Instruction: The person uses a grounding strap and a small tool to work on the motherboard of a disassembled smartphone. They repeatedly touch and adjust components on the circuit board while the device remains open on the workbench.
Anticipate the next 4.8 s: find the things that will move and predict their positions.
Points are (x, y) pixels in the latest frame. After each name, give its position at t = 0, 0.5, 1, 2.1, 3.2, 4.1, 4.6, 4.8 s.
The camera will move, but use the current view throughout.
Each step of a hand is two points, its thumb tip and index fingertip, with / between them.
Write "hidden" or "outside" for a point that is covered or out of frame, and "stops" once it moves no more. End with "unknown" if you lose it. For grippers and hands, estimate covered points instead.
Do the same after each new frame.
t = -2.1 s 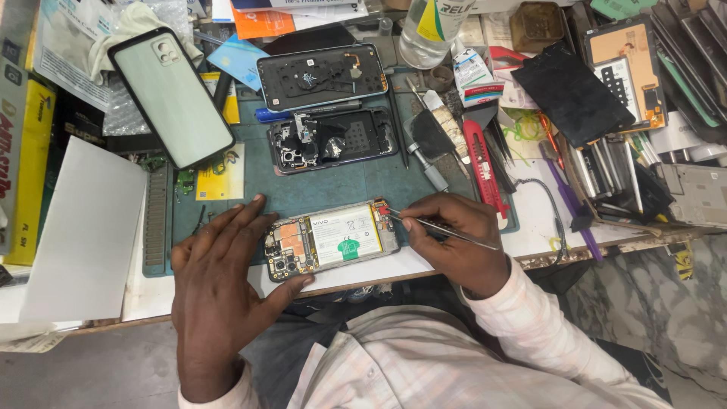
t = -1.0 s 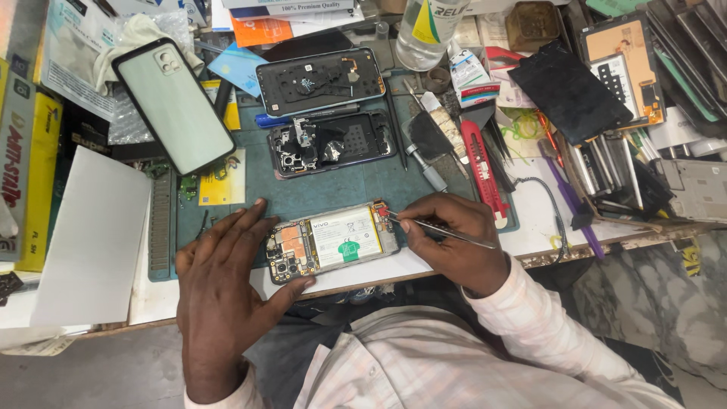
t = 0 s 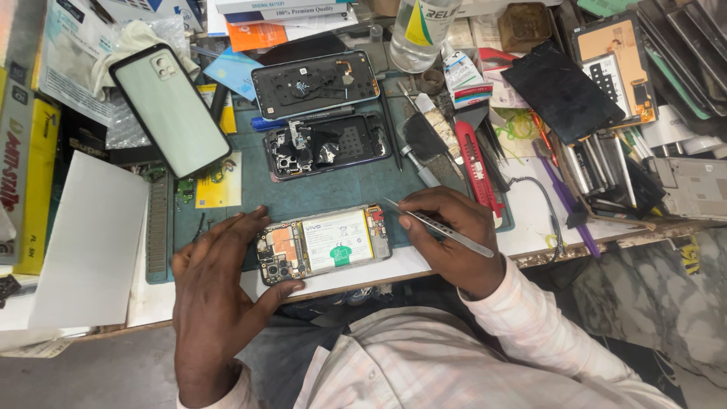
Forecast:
silver metal tweezers: (440, 227) (433, 228) (431, 213) (433, 198) stops
small metal pry tool on a dark cord: (543, 193) (543, 193) (543, 193) hidden (543, 180) (568, 183) (587, 226) (590, 229)
open smartphone with white battery and exposed motherboard: (324, 243) (326, 243) (326, 243) (331, 241) (340, 248) stops
left hand: (301, 287)/(261, 222) (304, 286)/(263, 226) (304, 288)/(265, 227) (309, 283)/(267, 224) (315, 286)/(279, 232) (315, 281)/(280, 226) stops
right hand: (404, 220)/(406, 204) (402, 227)/(401, 203) (432, 227)/(432, 213) (519, 187)/(530, 168) (561, 183)/(562, 164) (592, 191)/(584, 178) (579, 242)/(597, 218) (588, 240)/(597, 218)

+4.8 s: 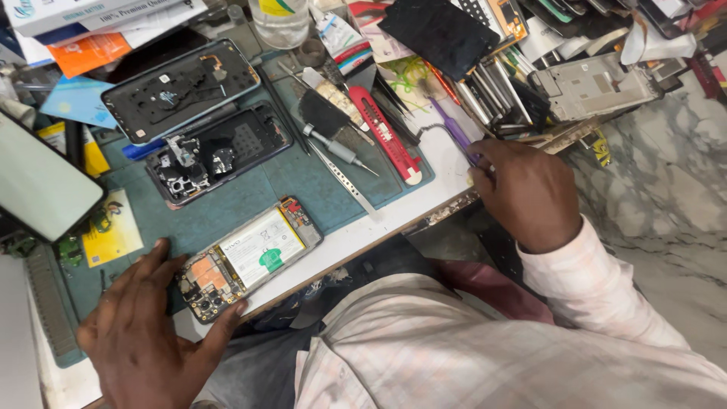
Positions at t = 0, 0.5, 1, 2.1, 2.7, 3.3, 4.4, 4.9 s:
small metal pry tool on a dark cord: (475, 162) (460, 158) (447, 145) (387, 215) (312, 208) (301, 215) (303, 223) (294, 226)
open smartphone with white battery and exposed motherboard: (249, 259) (248, 257) (240, 260) (230, 273) (227, 270) (226, 271) (228, 271) (234, 278)
left hand: (237, 310)/(175, 265) (234, 304)/(172, 266) (232, 306)/(164, 268) (222, 320)/(152, 281) (218, 316)/(149, 279) (219, 316)/(151, 281) (222, 314)/(153, 279) (234, 331)/(163, 287)
right hand: (474, 174)/(474, 152) (474, 149)/(467, 141) (477, 157)/(458, 134) (398, 202)/(388, 185) (300, 213)/(285, 202) (302, 217)/(285, 213) (303, 224)/(287, 220) (296, 218)/(277, 215)

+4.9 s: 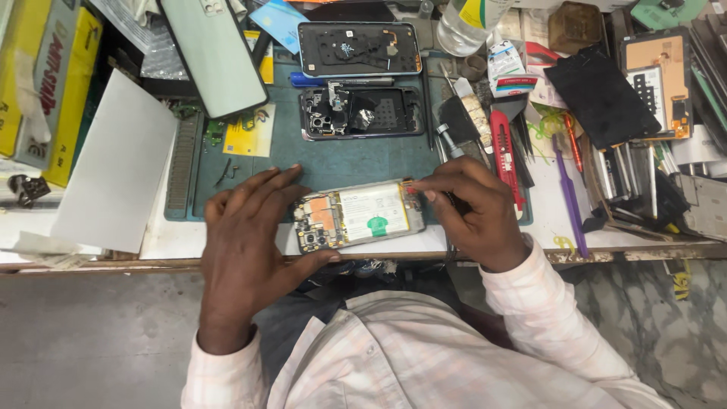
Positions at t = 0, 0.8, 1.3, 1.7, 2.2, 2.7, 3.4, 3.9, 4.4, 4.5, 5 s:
small metal pry tool on a dark cord: (441, 199) (384, 196) (384, 195) (385, 186) (384, 187) (374, 198) (375, 192) stops
left hand: (334, 258)/(304, 191) (348, 248)/(317, 183) (345, 249)/(313, 183) (345, 252)/(313, 184) (348, 250)/(312, 183) (348, 258)/(312, 188) (347, 262)/(338, 214) (354, 262)/(347, 216) stops
right hand: (431, 194)/(420, 183) (372, 199)/(365, 185) (379, 198)/(376, 185) (384, 189)/(377, 171) (386, 183)/(377, 168) (373, 198)/(357, 176) (371, 191)/(359, 170) stops

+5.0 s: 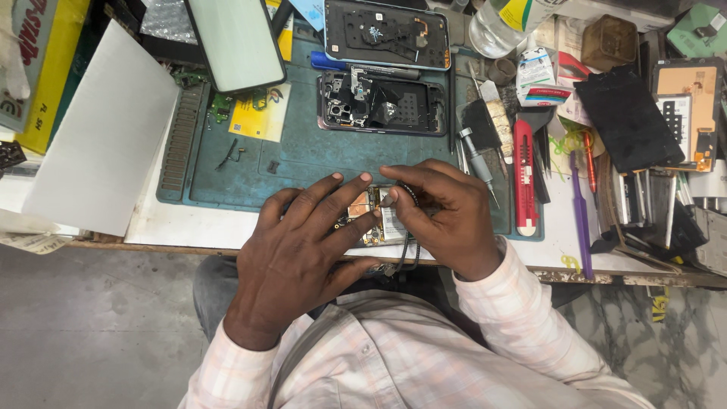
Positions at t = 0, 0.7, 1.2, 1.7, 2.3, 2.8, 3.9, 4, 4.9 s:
small metal pry tool on a dark cord: (402, 194) (403, 195) (403, 194) (402, 194) (403, 195) (403, 196) (405, 192) (405, 190) (406, 211)
right hand: (394, 194)/(386, 168) (397, 194)/(386, 168) (395, 194)/(386, 167) (397, 194)/(386, 168) (396, 194)/(388, 168) (397, 195)/(388, 168) (402, 188)/(393, 166) (400, 188)/(392, 166) (392, 209)/(386, 196)

